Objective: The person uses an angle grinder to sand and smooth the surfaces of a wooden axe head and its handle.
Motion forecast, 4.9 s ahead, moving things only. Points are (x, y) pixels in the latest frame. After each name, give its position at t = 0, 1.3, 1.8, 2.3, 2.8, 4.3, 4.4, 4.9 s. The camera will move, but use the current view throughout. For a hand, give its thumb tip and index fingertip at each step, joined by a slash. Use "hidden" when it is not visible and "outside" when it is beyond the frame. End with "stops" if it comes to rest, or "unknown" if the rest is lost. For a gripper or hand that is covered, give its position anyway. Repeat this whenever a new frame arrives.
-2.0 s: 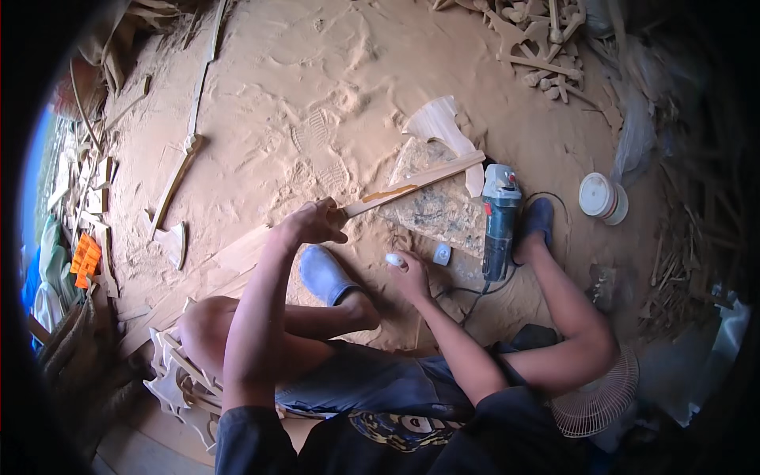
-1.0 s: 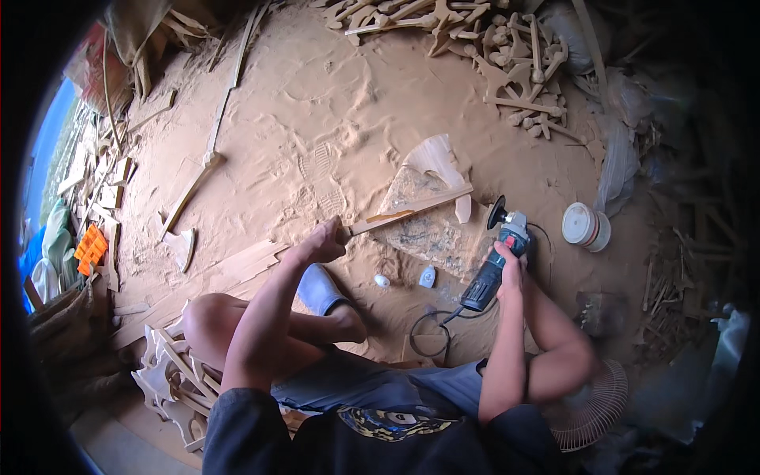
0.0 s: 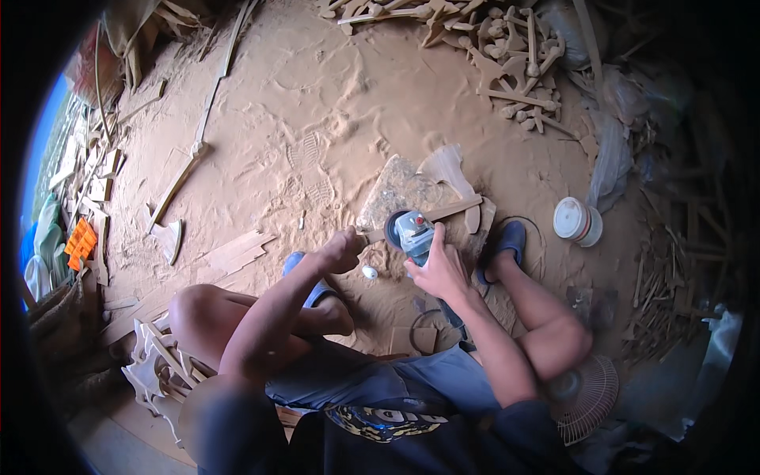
wooden axe: (432, 215) (431, 215) (404, 225) (427, 217) (437, 214) (414, 220) (423, 220) (504, 179)
teal angle grinder: (425, 253) (422, 258) (451, 252) (422, 261) (431, 255) (511, 268) (523, 276) (551, 294)
left hand: (356, 258)/(354, 254) (347, 252)/(353, 249) (350, 249)/(351, 245) (349, 251)/(350, 247) (348, 251)/(350, 248) (376, 255)/(371, 244) (388, 248)/(386, 240) (448, 246)/(449, 215)
right hand: (411, 263)/(441, 225) (411, 266)/(443, 231) (433, 245)/(468, 224) (410, 265)/(446, 234) (420, 261)/(453, 231) (524, 264)/(539, 245) (539, 272)/(550, 253) (579, 297)/(581, 269)

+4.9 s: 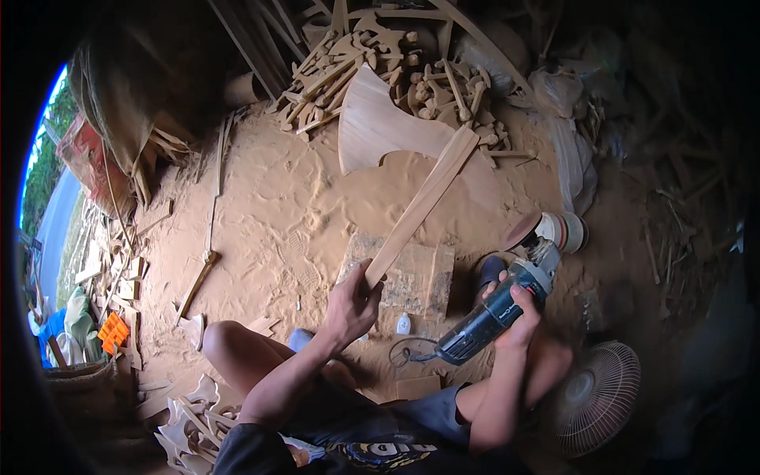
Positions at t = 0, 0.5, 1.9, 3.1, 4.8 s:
wooden axe: (410, 220) (402, 202) (391, 309) (391, 311) (360, 235)
teal angle grinder: (506, 302) (500, 304) (427, 317) (427, 321) (495, 309)
left hand: (381, 285)/(374, 262) (380, 292)/(373, 264) (361, 322)/(363, 319) (361, 324)/(362, 321) (360, 270)/(379, 276)
right hand: (514, 289)/(516, 265) (513, 287)/(500, 277) (416, 322)/(434, 287) (420, 327)/(434, 292) (499, 286)/(517, 275)

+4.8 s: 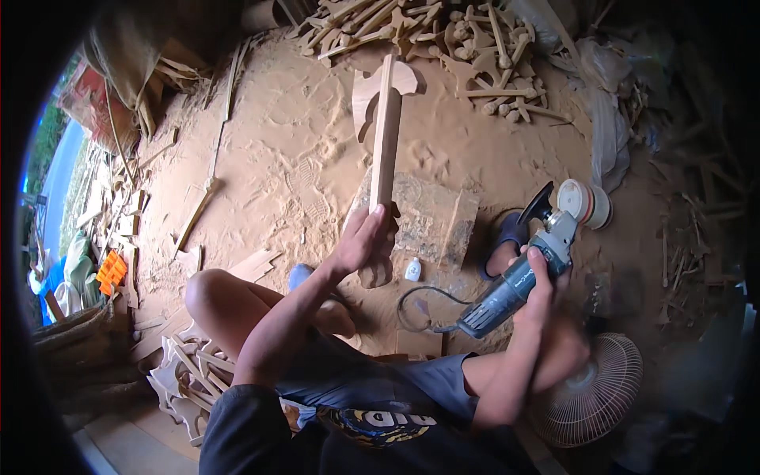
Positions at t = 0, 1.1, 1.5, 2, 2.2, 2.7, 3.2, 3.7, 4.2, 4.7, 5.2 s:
wooden axe: (384, 166) (326, 185) (326, 187) (331, 184) (331, 183) (336, 187) (341, 186) (339, 187) (331, 192) (336, 185) (336, 184)
teal angle grinder: (522, 274) (452, 266) (437, 271) (439, 272) (439, 272) (439, 268) stops
left hand: (380, 206)/(399, 216) (344, 172)/(342, 186) (349, 173)/(351, 189) (358, 175)/(358, 188) (358, 175)/(358, 188) (363, 176)/(360, 186) (368, 176)/(366, 190) (365, 174)/(363, 182) (338, 175)/(330, 186) (346, 170)/(339, 184) (348, 169)/(340, 184)
right hand: (533, 251)/(551, 242) (433, 252)/(467, 238) (415, 258)/(448, 239) (420, 263)/(456, 239) stops

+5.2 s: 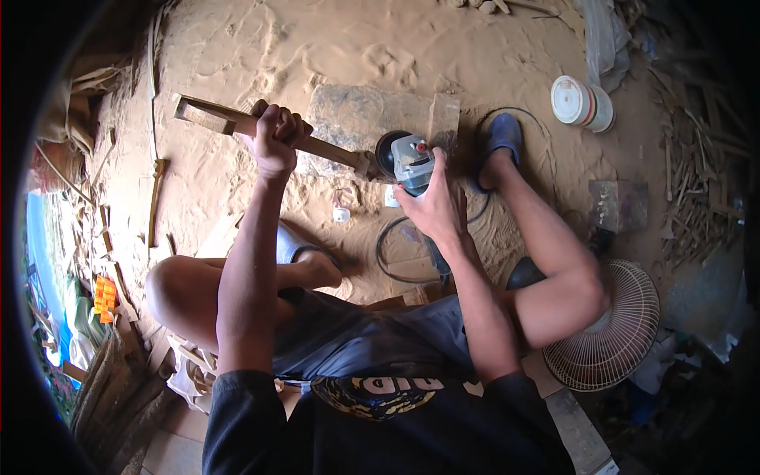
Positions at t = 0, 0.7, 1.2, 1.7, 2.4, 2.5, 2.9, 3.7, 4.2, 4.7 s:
teal angle grinder: (420, 190) (418, 194) (421, 193) (424, 193) (420, 196) (421, 198) (415, 201) (466, 196) (446, 201) (414, 220)
left hand: (273, 105)/(269, 125) (291, 108)/(285, 122) (299, 108)/(289, 122) (262, 111)/(259, 129) (257, 112)/(258, 132) (254, 113)/(256, 134) (253, 115)/(256, 132) (240, 126)/(250, 126) (258, 98)/(261, 110) (266, 116)/(265, 124)
right hand: (398, 190)/(439, 151) (395, 192)/(434, 152) (401, 189)/(436, 151) (403, 190)/(446, 154) (398, 194)/(438, 155) (399, 195)/(441, 158) (397, 197)/(439, 158) (444, 181)/(469, 156) (422, 194)/(467, 157) (376, 225)/(434, 164)

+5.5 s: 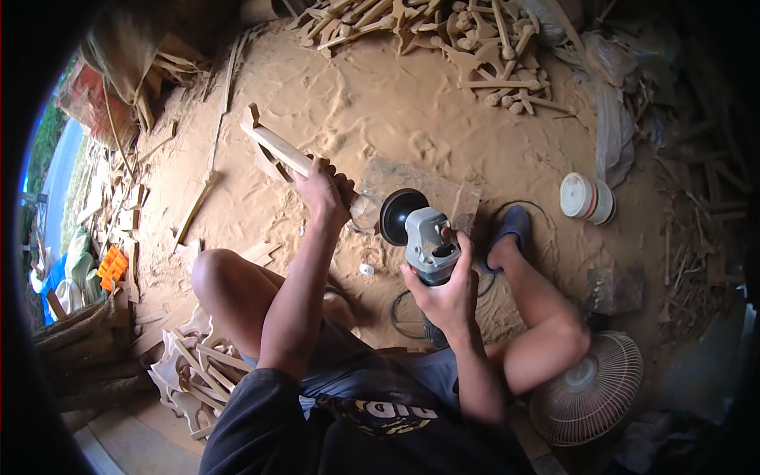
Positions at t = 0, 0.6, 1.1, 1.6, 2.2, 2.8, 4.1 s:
wooden axe: (303, 165) (299, 161) (295, 155) (312, 144) (293, 164) (291, 164) (303, 116)
teal angle grinder: (433, 268) (434, 268) (439, 266) (431, 271) (436, 267) (442, 263) (501, 276)
left hand: (324, 160)/(316, 163) (318, 156)/(311, 153) (318, 155)/(309, 148) (339, 157)/(331, 136) (308, 156)/(305, 146) (302, 155)/(303, 148) (309, 139)/(325, 174)
right hand: (407, 268)/(453, 228) (409, 266)/(452, 228) (413, 265)/(456, 229) (406, 270)/(444, 233) (410, 267)/(456, 230) (414, 264)/(459, 228) (502, 258)/(539, 230)

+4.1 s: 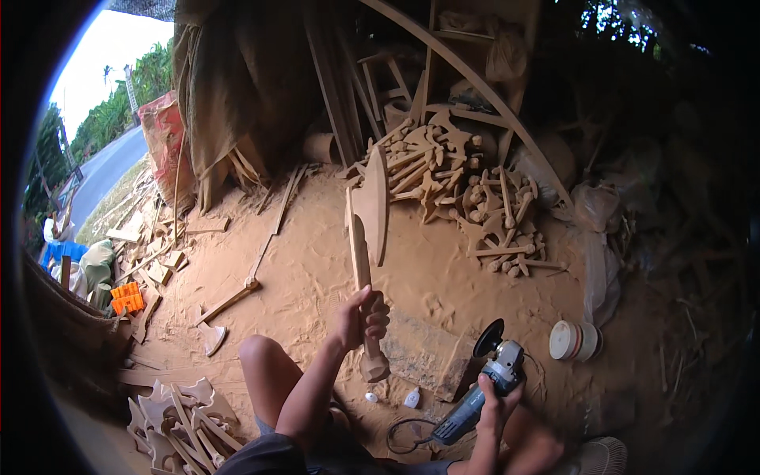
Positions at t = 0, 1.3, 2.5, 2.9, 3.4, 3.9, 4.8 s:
wooden axe: (362, 267) (417, 360) (406, 361) (407, 359) (405, 357) (400, 359) (396, 356)
teal angle grinder: (482, 394) (498, 405) (446, 418) (448, 417) (451, 413) (468, 414) (486, 402)
left hand: (363, 283)/(368, 309) (394, 371)/(401, 364) (383, 377)/(378, 382) (384, 376)/(380, 378) (383, 374)/(376, 377) (380, 373)/(372, 374) (373, 370)/(365, 370)
right hand: (482, 380)/(514, 360) (482, 394)/(514, 385) (435, 417)/(465, 400) (440, 415)/(471, 399) (445, 415)/(473, 396) (459, 415)/(486, 400) (475, 399)/(499, 385)

